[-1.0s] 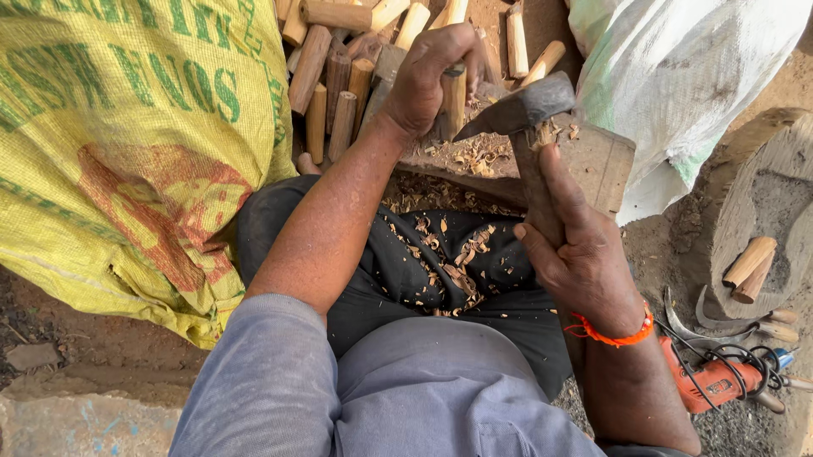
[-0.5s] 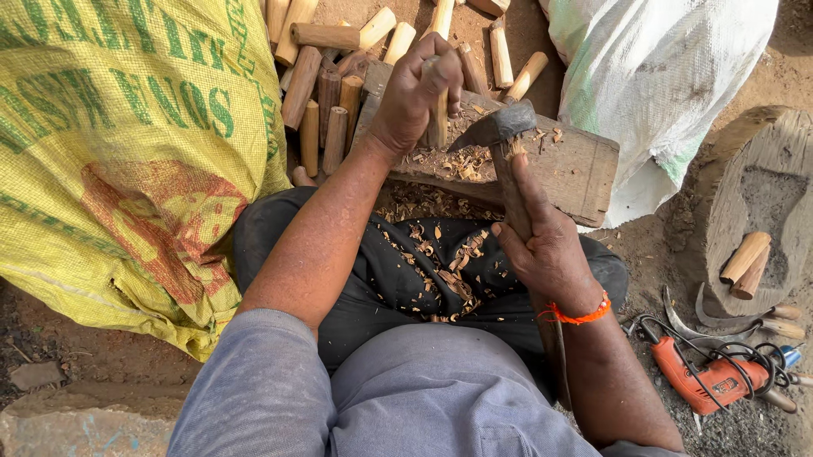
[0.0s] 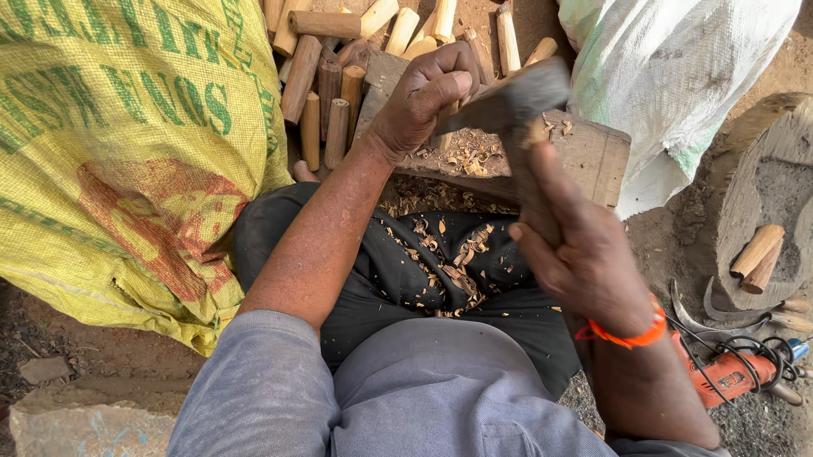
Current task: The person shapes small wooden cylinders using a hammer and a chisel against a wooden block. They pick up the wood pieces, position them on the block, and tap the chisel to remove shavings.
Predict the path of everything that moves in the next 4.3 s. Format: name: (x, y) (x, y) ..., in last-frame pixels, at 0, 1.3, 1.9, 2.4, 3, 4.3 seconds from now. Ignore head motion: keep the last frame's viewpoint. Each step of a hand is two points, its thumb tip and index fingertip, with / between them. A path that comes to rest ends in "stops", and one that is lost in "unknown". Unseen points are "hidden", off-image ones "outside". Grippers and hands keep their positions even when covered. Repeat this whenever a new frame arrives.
adze-like hammer with wooden handle: (528, 171) (563, 168) (497, 167) (503, 168) (558, 170) (537, 170)
small light wooden cylinder: (448, 114) (445, 100) (444, 93) (429, 100) (442, 100) (453, 106)
left hand: (461, 79)/(461, 92) (463, 60)/(460, 73) (458, 48)/(451, 65) (447, 45)/(451, 75) (455, 52)/(453, 73) (478, 49)/(467, 75)
right hand: (524, 231)/(551, 145) (534, 228)/(582, 145) (492, 225)/(505, 142) (497, 224)/(514, 140) (529, 229)/(574, 144) (526, 220)/(552, 140)

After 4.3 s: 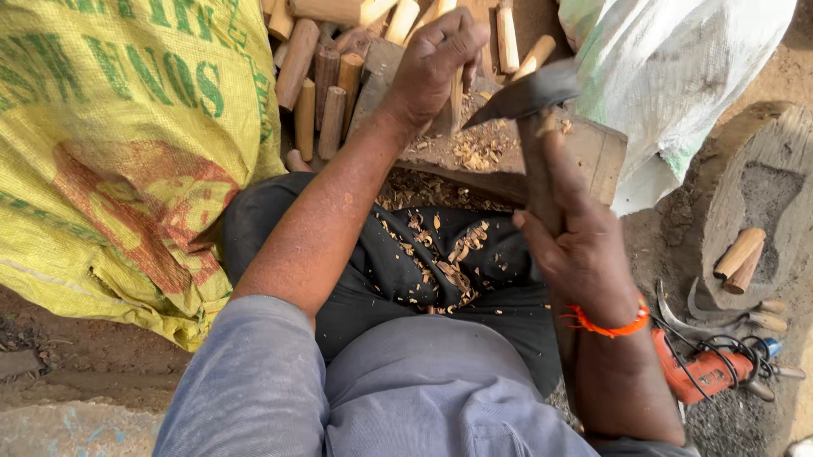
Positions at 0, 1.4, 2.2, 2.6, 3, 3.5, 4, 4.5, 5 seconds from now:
adze-like hammer with wooden handle: (539, 163) (588, 155) (541, 151) (521, 159) (522, 156) (540, 159) (563, 151) (581, 160) (561, 186)
small light wooden cylinder: (453, 94) (456, 80) (465, 90) (458, 95) (453, 91) (453, 94) (451, 79) (450, 91) (392, 40)
left hand: (481, 36)/(469, 63) (484, 32)/(482, 54) (493, 38)/(486, 65) (484, 35)/(474, 65) (479, 36)/(468, 67) (477, 38)/(471, 66) (475, 31)/(464, 52) (467, 35)/(461, 63) outside
right hand: (525, 213)/(557, 132) (551, 208)/(622, 123) (526, 210)/(566, 123) (511, 210)/(542, 126) (510, 211)/(539, 128) (521, 210)/(555, 126) (535, 211)/(587, 127) (547, 217)/(606, 131) (535, 220)/(586, 151)

